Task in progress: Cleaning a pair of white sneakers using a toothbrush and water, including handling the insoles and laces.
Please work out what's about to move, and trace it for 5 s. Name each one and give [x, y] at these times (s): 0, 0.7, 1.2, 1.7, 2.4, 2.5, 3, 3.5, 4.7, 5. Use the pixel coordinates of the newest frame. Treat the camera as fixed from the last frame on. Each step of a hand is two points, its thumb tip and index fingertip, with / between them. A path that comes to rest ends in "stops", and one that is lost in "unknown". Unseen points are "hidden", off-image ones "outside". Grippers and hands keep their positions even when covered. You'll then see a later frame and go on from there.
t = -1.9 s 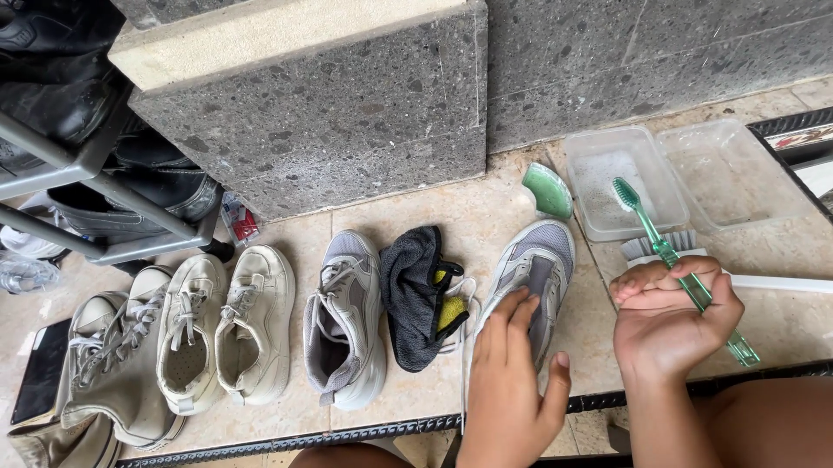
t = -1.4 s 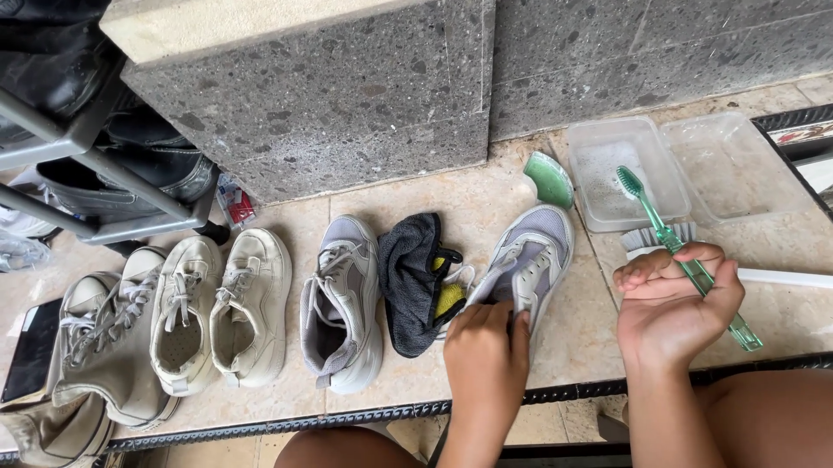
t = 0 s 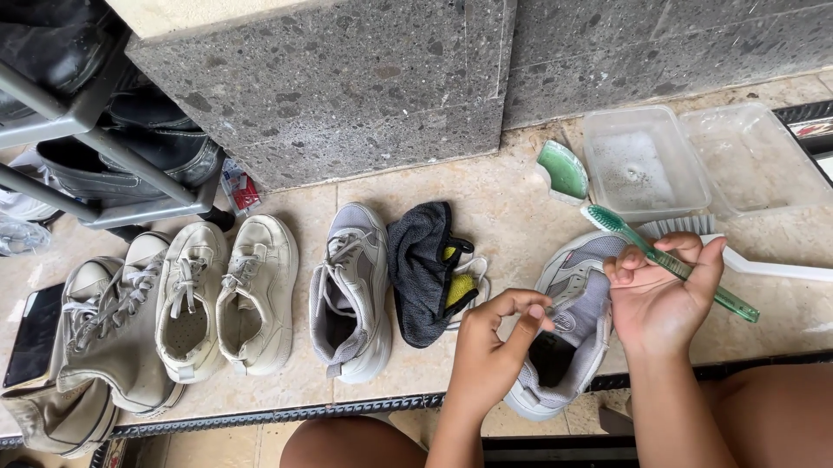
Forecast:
white and lavender sneaker: [568, 325] [580, 329] [591, 331] [589, 330] [580, 335] [576, 333] [561, 344] [576, 349] stops
green toothbrush: [669, 263] [650, 262] [677, 262] [678, 263] [658, 254] [657, 258] [635, 261] [679, 259] [637, 266] [632, 271]
left hand: [540, 304]/[552, 311] [520, 310]/[542, 272] [539, 307]/[543, 279] [560, 307]/[543, 270] [538, 302]/[523, 263] [541, 312]/[517, 263] [516, 303]/[506, 262] [537, 304]/[526, 256] [552, 296]/[530, 250] [549, 298]/[525, 253]
right hand: [721, 239]/[662, 253] [691, 239]/[638, 247] [658, 234]/[666, 248] [701, 232]/[664, 245] [681, 233]/[661, 248] [683, 235]/[659, 253] [638, 229]/[627, 255] [662, 225]/[655, 267] [613, 237]/[598, 288] [598, 246]/[593, 304]

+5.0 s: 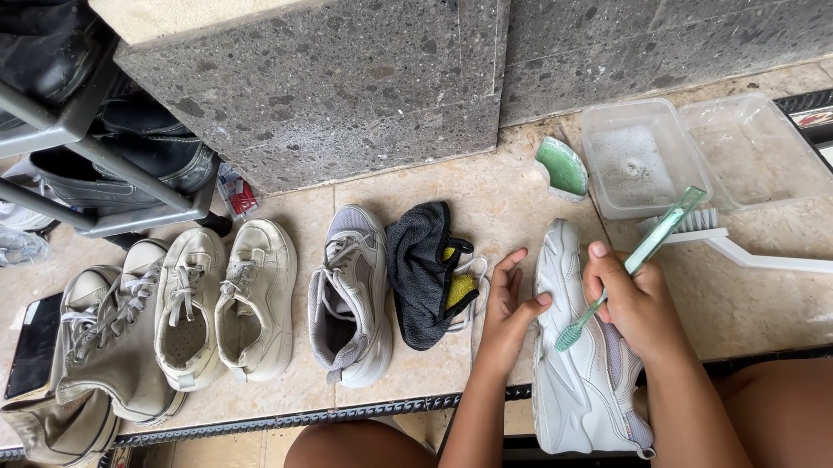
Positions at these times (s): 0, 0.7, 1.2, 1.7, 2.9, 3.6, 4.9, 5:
white and lavender sneaker: [581, 348] [579, 347] [573, 347] [572, 342] [571, 344] [571, 340] [525, 328] [520, 324]
green toothbrush: [633, 266] [637, 264] [660, 272] [674, 270] [679, 280] [670, 271] [581, 230] [591, 221]
left hand: [549, 295]/[524, 250] [549, 295]/[528, 253] [552, 312]/[532, 243] [575, 344]/[529, 251] [572, 343]/[526, 249] [574, 342]/[522, 247] [516, 317]/[463, 241] [508, 314]/[455, 241]
right hand: [598, 241]/[594, 300] [604, 240]/[602, 298] [636, 239]/[605, 292] [660, 236]/[623, 285] [674, 247]/[625, 279] [672, 234]/[628, 276] [550, 211]/[560, 209] [563, 196]/[572, 198]

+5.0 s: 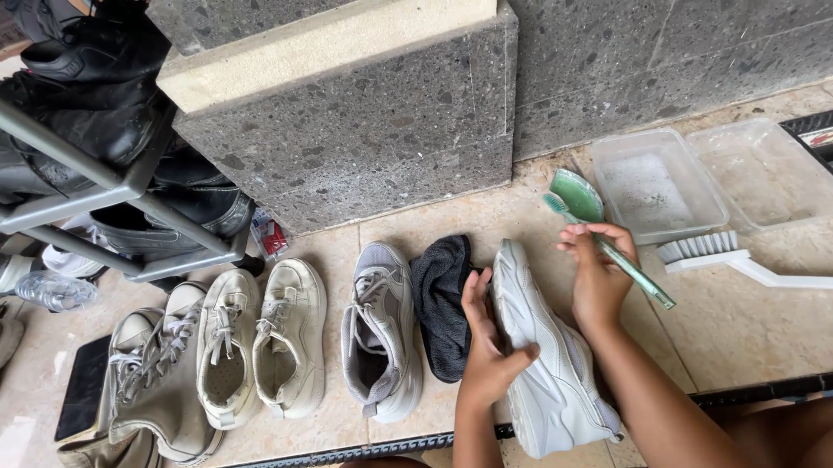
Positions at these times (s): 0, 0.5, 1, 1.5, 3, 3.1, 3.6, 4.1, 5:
green toothbrush: [609, 250] [617, 249] [612, 248] [614, 247] [604, 278] [601, 273] [599, 277] [600, 279] [597, 287]
left hand: [534, 344]/[477, 274] [536, 341]/[483, 270] [537, 341]/[492, 271] [538, 341]/[492, 271] [525, 359]/[492, 269] [526, 359]/[491, 269] [531, 363]/[491, 271] [521, 358]/[492, 272] [472, 313]/[496, 272]
right hand: [579, 226]/[588, 228] [616, 245]/[620, 240] [606, 241]/[611, 239] [610, 244]/[613, 240] [631, 242]/[590, 283] [631, 242]/[590, 262] [626, 241]/[593, 275] [622, 240]/[593, 281] [593, 249]/[593, 283]

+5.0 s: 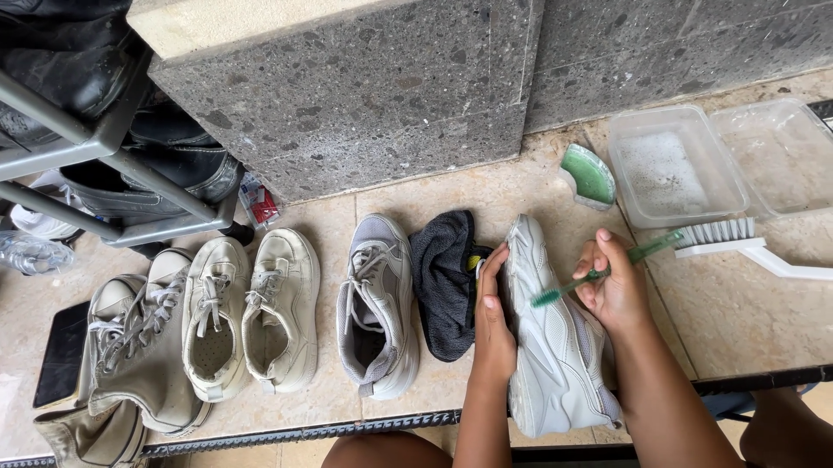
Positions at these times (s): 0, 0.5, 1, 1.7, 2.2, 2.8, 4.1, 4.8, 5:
green toothbrush: [607, 269] [600, 263] [629, 275] [634, 278] [631, 287] [625, 286] [632, 288] [636, 295] [639, 296]
left hand: [482, 294]/[507, 251] [481, 297]/[506, 253] [486, 302]/[507, 252] [513, 330]/[513, 255] [507, 332]/[512, 256] [507, 332]/[513, 254] [510, 320]/[515, 249] stops
right hand: [606, 230]/[602, 265] [600, 229]/[596, 261] [634, 240]/[618, 270] [636, 243]/[623, 252] [639, 249]/[617, 273] [639, 251]/[609, 274] [648, 246]/[620, 263] [635, 251]/[625, 293] [633, 253]/[628, 291]

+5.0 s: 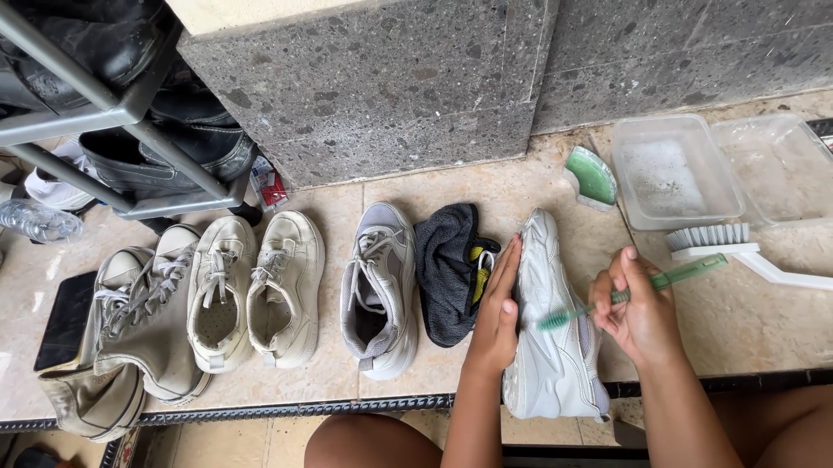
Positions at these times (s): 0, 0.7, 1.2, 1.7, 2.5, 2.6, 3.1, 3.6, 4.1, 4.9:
green toothbrush: [633, 291] [618, 306] [621, 292] [624, 298] [622, 292] [618, 303] [623, 286] [636, 282] [656, 278] [685, 278]
white shoelace: [485, 260] [485, 260] [485, 260] [485, 260] [485, 260] [485, 260] [485, 260] [485, 260] [485, 260] [489, 239]
dark gray and yellow cloth: [452, 272] [452, 272] [452, 272] [452, 272] [452, 272] [452, 272] [452, 272] [452, 272] [452, 255] [509, 288]
left hand: [508, 305]/[520, 243] [506, 302]/[520, 244] [505, 301]/[519, 243] [505, 301]/[519, 244] [505, 301]/[519, 243] [506, 299]/[520, 243] [505, 297]/[519, 243] [500, 293]/[513, 253] [490, 313]/[458, 272] [463, 212]/[467, 217]
right hand: [629, 249]/[622, 287] [601, 260]/[603, 296] [621, 252]/[611, 283] [620, 252]/[611, 285] [621, 251]/[609, 281] [606, 256]/[602, 291] [625, 249]/[614, 278] [656, 252]/[626, 276] [669, 254]/[657, 268] [696, 254]/[683, 267]

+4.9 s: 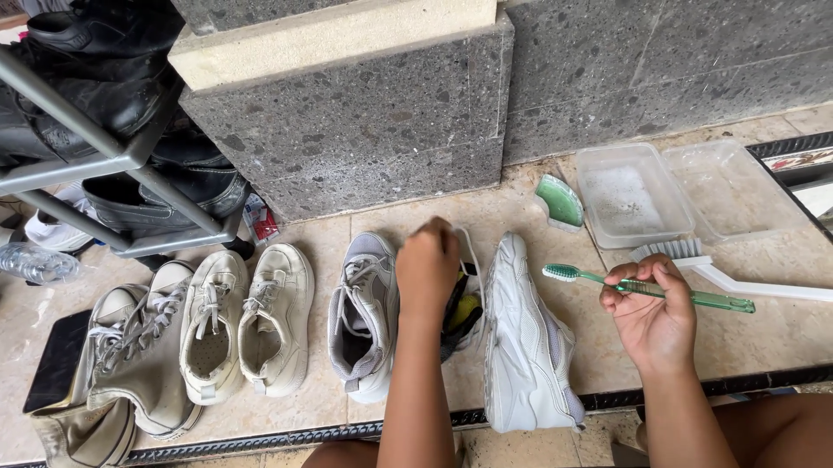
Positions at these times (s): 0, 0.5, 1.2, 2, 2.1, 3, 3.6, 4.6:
green toothbrush: [648, 289] [648, 287] [636, 286] [639, 288] [640, 288] [645, 290] [638, 290] [606, 307]
white shoelace: [469, 260] [447, 193] [456, 300] [459, 281] [465, 243] [479, 151] [464, 161] [468, 206]
dark gray and yellow cloth: [461, 307] [461, 307] [461, 307] [461, 307] [461, 307] [461, 307] [461, 307] [444, 266]
left hand: [445, 237]/[449, 241] [436, 131]/[444, 133] [480, 286]/[476, 316] [476, 240]/[473, 262] [443, 195]/[443, 226] [460, 141]/[472, 167] [498, 174]/[470, 159] [445, 294]/[454, 281]
right hand: [656, 266]/[645, 279] [653, 265]/[644, 277] [639, 265]/[634, 279] [641, 267]/[637, 280] [643, 267]/[637, 280] [645, 269]/[639, 278] [645, 269]/[634, 279] [610, 277]/[598, 285]

